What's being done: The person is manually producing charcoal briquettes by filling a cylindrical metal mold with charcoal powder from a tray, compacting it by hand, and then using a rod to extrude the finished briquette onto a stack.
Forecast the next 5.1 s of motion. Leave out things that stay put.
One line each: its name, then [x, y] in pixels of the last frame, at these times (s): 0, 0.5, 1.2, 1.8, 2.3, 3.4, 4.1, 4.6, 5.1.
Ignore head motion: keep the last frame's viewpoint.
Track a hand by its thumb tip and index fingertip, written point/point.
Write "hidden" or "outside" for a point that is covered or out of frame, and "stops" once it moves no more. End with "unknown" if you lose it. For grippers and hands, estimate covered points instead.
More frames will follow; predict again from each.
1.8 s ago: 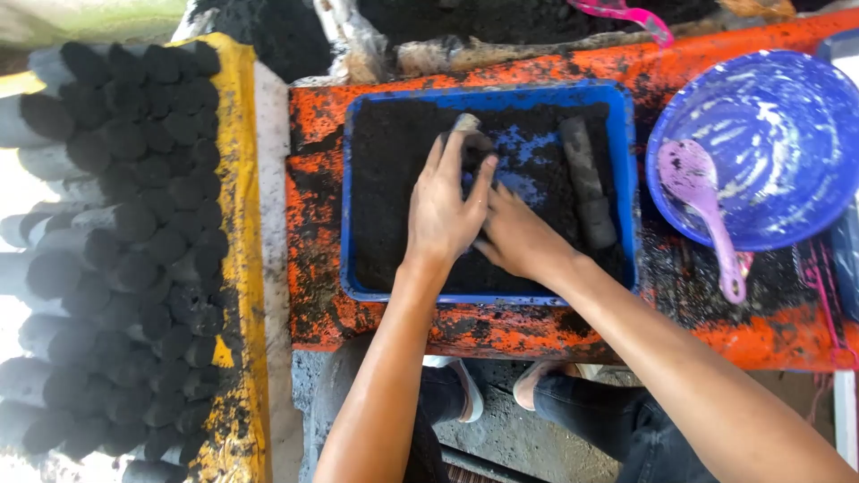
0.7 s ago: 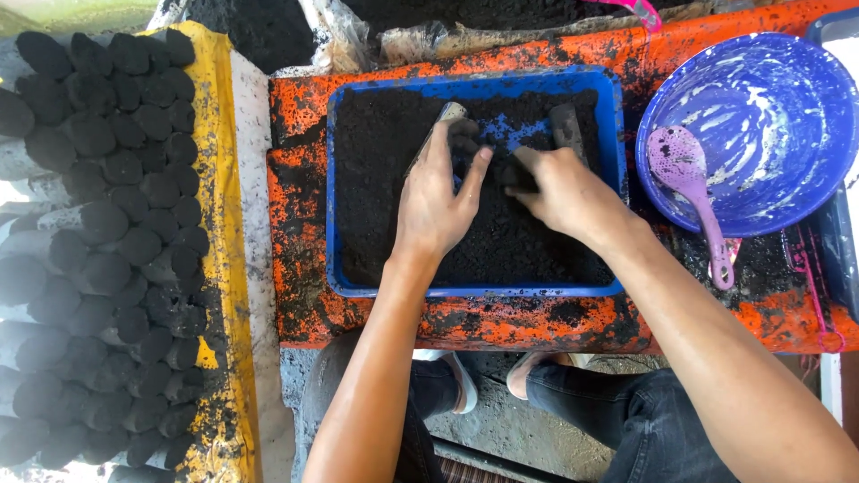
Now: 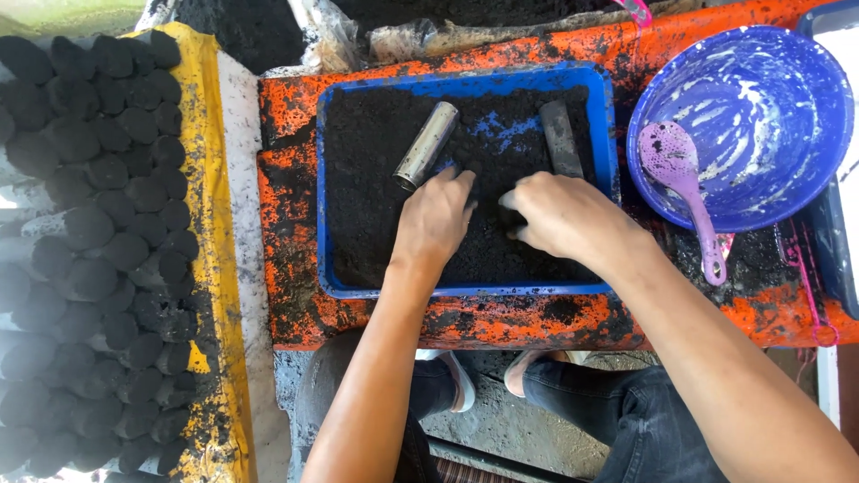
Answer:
left hand: [469, 209]/[471, 177] [479, 198]/[466, 170] [483, 241]/[482, 198] [478, 199]/[466, 182] [480, 196]/[475, 168] [497, 214]/[495, 186] [497, 205]/[502, 178] [485, 193]/[482, 151] [493, 176]/[479, 167]
right hand: [520, 235]/[524, 217] [514, 223]/[518, 210] [529, 232]/[552, 236] [534, 222]/[555, 225] [510, 205]/[511, 190] [527, 183]/[523, 153] [548, 212]/[540, 188] [539, 229]/[534, 193] [521, 260]/[514, 176]

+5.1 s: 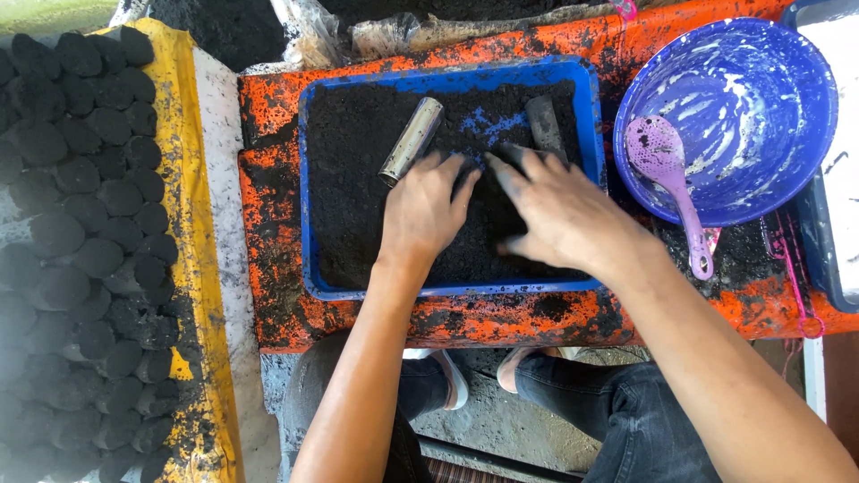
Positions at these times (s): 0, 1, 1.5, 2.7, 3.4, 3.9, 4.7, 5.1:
left hand: [478, 173]/[464, 164] [476, 192]/[475, 164] [482, 203]/[476, 161] [480, 178]/[464, 167] [480, 171]/[461, 151] [484, 184]/[473, 159] [484, 201]/[481, 177] [455, 168]/[459, 134]
right hand: [507, 259]/[498, 173] [508, 176]/[504, 173] [509, 193]/[505, 181] [455, 279]/[471, 212] [502, 173]/[511, 181] [494, 169]/[500, 159] [499, 163]/[504, 147] [459, 247]/[482, 175]

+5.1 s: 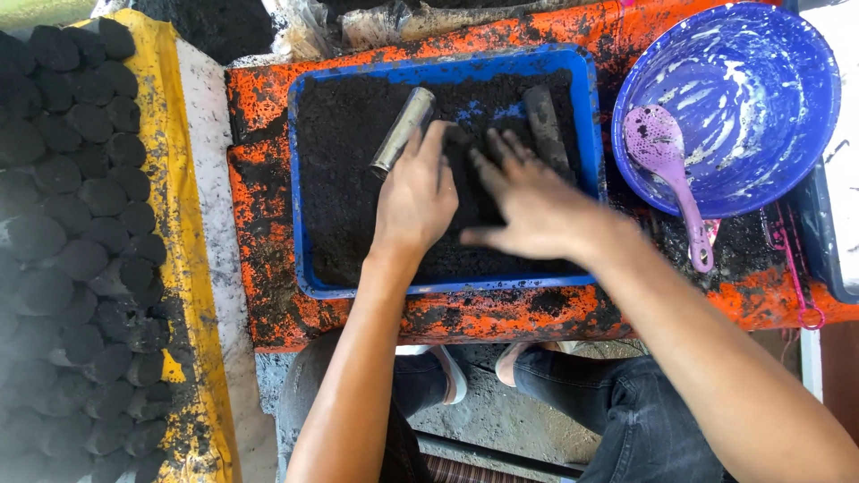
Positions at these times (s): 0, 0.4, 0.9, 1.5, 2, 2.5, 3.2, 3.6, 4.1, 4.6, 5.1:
left hand: [448, 163]/[452, 127] [453, 151]/[453, 115] [439, 158]/[453, 125] [463, 159]/[463, 125] [468, 154]/[471, 128] [521, 228]/[511, 173] [465, 170]/[454, 155] [480, 176]/[462, 164] [463, 134]/[442, 124] [465, 145]/[443, 128] [471, 152]/[454, 136]
right hand: [453, 243]/[476, 169] [447, 264]/[443, 240] [487, 156]/[501, 148] [494, 176]/[494, 158] [498, 164]/[505, 161] [523, 162]/[535, 139] [511, 176]/[520, 181] [507, 190]/[516, 183] [414, 286]/[412, 255] [486, 156]/[514, 160] [524, 134]/[516, 197]

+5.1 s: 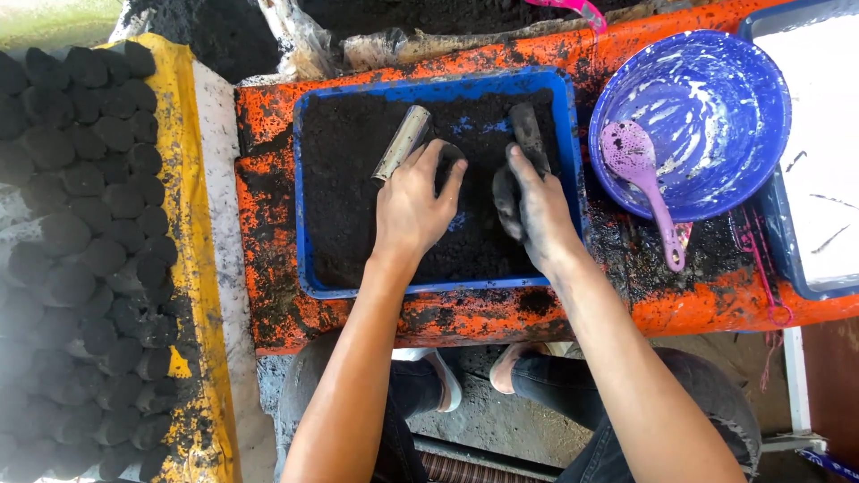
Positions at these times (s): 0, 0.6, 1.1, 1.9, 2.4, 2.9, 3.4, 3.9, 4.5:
left hand: [463, 162]/[448, 148] [470, 170]/[449, 142] [474, 175]/[461, 155] [472, 175]/[459, 155] [472, 175]/[459, 153] [471, 178]/[458, 154] [472, 183]/[462, 155] [486, 226]/[485, 195] [492, 198]/[470, 176]
right hand: [510, 147]/[504, 202] [484, 170]/[482, 173] [506, 166]/[499, 171] [506, 167]/[494, 170] [508, 159]/[516, 191] [506, 173]/[518, 212] [500, 184]/[522, 201] [504, 173]/[517, 199] [510, 180]/[519, 187]

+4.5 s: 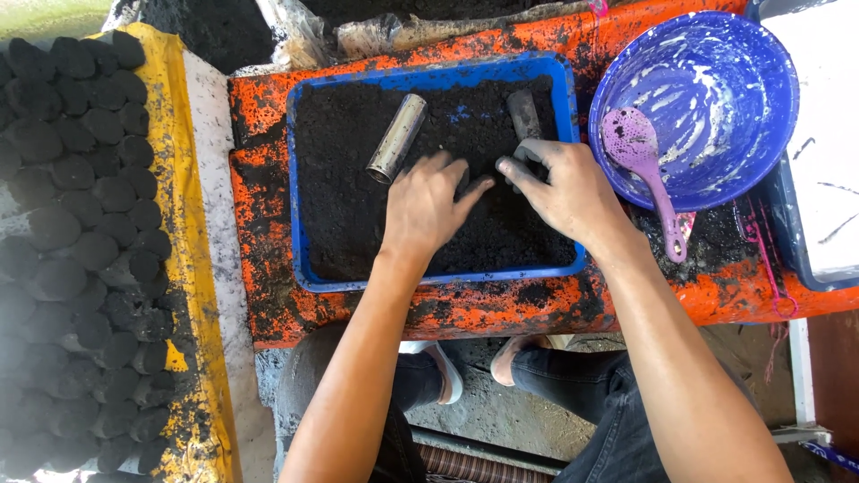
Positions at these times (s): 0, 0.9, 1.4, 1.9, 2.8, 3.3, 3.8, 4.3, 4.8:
left hand: [488, 188]/[467, 166] [484, 169]/[473, 191] [472, 163]/[455, 176] [481, 176]/[460, 155] [481, 172]/[461, 181] [480, 177]/[461, 187] [468, 172]/[456, 158] [465, 212]/[469, 188] [466, 171]/[444, 164]
right hand: [506, 169]/[516, 176] [508, 172]/[515, 177] [508, 172]/[508, 170] [508, 172]/[507, 168] [508, 175]/[508, 171] [506, 176]/[505, 172] [506, 176]/[506, 171] [508, 177]/[506, 172] [491, 196]/[491, 177]

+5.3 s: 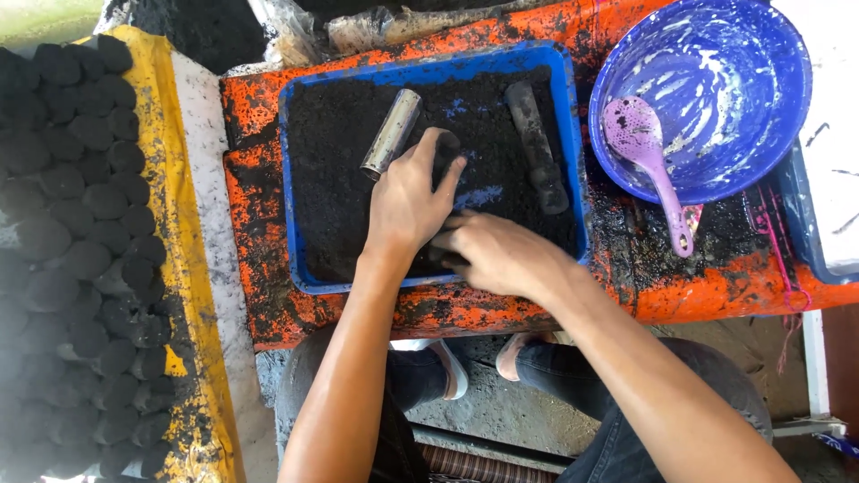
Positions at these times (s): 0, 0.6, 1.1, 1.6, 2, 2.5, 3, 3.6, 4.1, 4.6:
left hand: [466, 161]/[444, 133] [458, 163]/[437, 137] [473, 182]/[466, 152] [477, 207]/[473, 177] [490, 191]/[472, 179] [508, 241]/[515, 194] [491, 232]/[492, 181] [486, 195]/[475, 176] [477, 163]/[462, 146] [477, 174]/[482, 165]
right hand: [456, 268]/[447, 271] [485, 179]/[481, 167] [496, 166]/[500, 187] [506, 153]/[507, 156] [505, 157]/[517, 180] [501, 157]/[523, 160] [506, 203]/[504, 182] [516, 264]/[516, 253] [518, 256]/[509, 247] [510, 205]/[496, 179]

